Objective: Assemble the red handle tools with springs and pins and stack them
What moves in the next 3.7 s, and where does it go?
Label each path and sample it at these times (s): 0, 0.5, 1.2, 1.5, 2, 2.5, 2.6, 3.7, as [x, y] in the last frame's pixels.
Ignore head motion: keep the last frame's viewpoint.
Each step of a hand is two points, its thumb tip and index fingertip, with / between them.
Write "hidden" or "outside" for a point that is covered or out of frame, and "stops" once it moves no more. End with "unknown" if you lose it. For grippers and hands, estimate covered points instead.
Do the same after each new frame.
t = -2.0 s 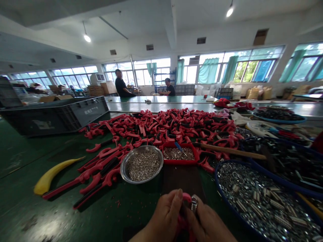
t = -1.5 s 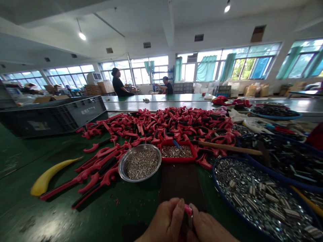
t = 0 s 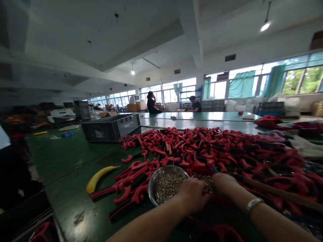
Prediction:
red and black spring clamp: [215, 231] [215, 231] outside outside outside outside outside outside
left hand: [210, 201]/[207, 190] [206, 184]/[202, 180] [227, 238]/[220, 230] [228, 234]/[220, 229] [228, 233]/[219, 228] outside outside outside/[219, 216]
right hand: [210, 185]/[212, 185] [226, 178]/[226, 182] outside outside/[255, 230] outside/[275, 232] outside/[252, 231] outside/[247, 239] outside/[236, 237]

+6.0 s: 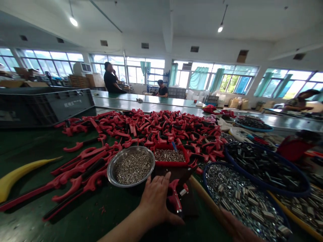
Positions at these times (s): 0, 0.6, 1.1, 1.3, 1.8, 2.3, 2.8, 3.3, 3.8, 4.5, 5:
red and black spring clamp: [174, 195] [176, 191] [177, 192] [173, 191] [172, 190] [171, 189] [170, 189] [169, 189] [170, 190] [172, 187] [169, 187]
wooden-handled hammer: hidden [259, 173] [247, 173] stops
blue-handled awl: [175, 147] [175, 147] [175, 147] [175, 147] [175, 141] [186, 170] [186, 176] [182, 171] [187, 171] [182, 167] [182, 146]
left hand: [184, 228]/[170, 174] [174, 197]/[174, 190] [168, 181]/[167, 189] [164, 187]/[164, 177] [166, 187]/[163, 172] [165, 188]/[163, 172] [166, 187]/[163, 172] [160, 181]/[163, 172] [163, 185]/[163, 172] [167, 183]/[165, 170] [157, 174]/[158, 163]

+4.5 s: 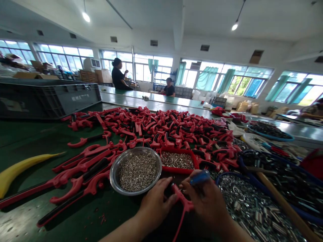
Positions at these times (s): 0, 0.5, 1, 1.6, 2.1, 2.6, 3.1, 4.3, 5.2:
red and black spring clamp: [184, 203] [183, 206] [178, 204] [178, 204] [178, 204] [186, 204] [185, 204] [194, 214] [185, 208]
blue-handled awl: [197, 179] [192, 150] [188, 150] stops
left hand: [176, 194]/[172, 177] [165, 183]/[165, 169] [140, 171]/[139, 170] [141, 170]/[141, 170] [154, 173]/[153, 175] [178, 198]/[177, 198] [178, 197]/[176, 196] [183, 184]/[179, 195] [164, 167]/[159, 175]
right hand: [187, 177]/[190, 173] [188, 153]/[192, 154] unknown

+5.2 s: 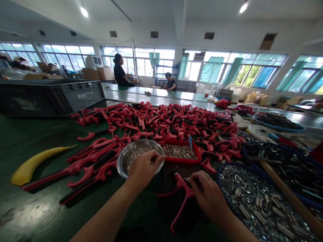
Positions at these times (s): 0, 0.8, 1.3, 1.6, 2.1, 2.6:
left hand: [166, 156]/[162, 163] [172, 168]/[171, 174] [178, 182]/[183, 182] [177, 181]/[179, 181] [184, 182]/[184, 183] [185, 181]/[186, 184]
right hand: [191, 179]/[190, 182] [193, 188]/[185, 186] [188, 185]/[186, 186] [190, 185]/[185, 185] [195, 196]/[185, 185] [199, 205]/[189, 189]

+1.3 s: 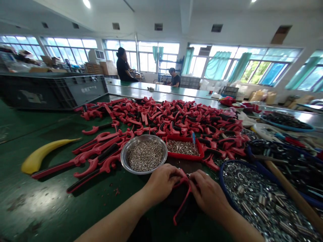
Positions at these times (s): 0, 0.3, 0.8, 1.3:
red and black spring clamp: [186, 183] [185, 182] [188, 187] [190, 188]
right hand: [191, 180]/[189, 182] [192, 180]/[188, 180] [198, 191]/[187, 180] [202, 200]/[191, 184]

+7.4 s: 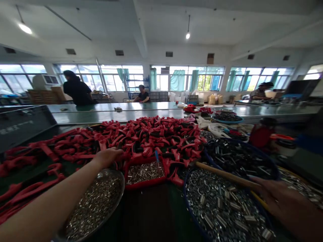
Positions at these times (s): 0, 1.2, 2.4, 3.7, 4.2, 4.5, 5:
wooden-handled hammer: [235, 179] [252, 198] stops
red clamp handle half: [123, 156] [210, 190] [234, 204] [209, 192] [206, 194] [203, 197] [207, 205]
metal coil spring: hidden [243, 194] [248, 198] [229, 200] stops
left hand: [116, 154]/[122, 153] [217, 204]/[208, 203] [235, 214]/[232, 208] [228, 208]/[221, 199] [229, 212]/[219, 201] [227, 212]/[217, 203] [235, 228]/[229, 213]
right hand: [260, 186]/[250, 178] [247, 193]/[241, 189] [251, 200]/[245, 192] [230, 197]/[226, 193] [234, 196]/[231, 195] [231, 198]/[228, 199] [233, 197]/[228, 194]

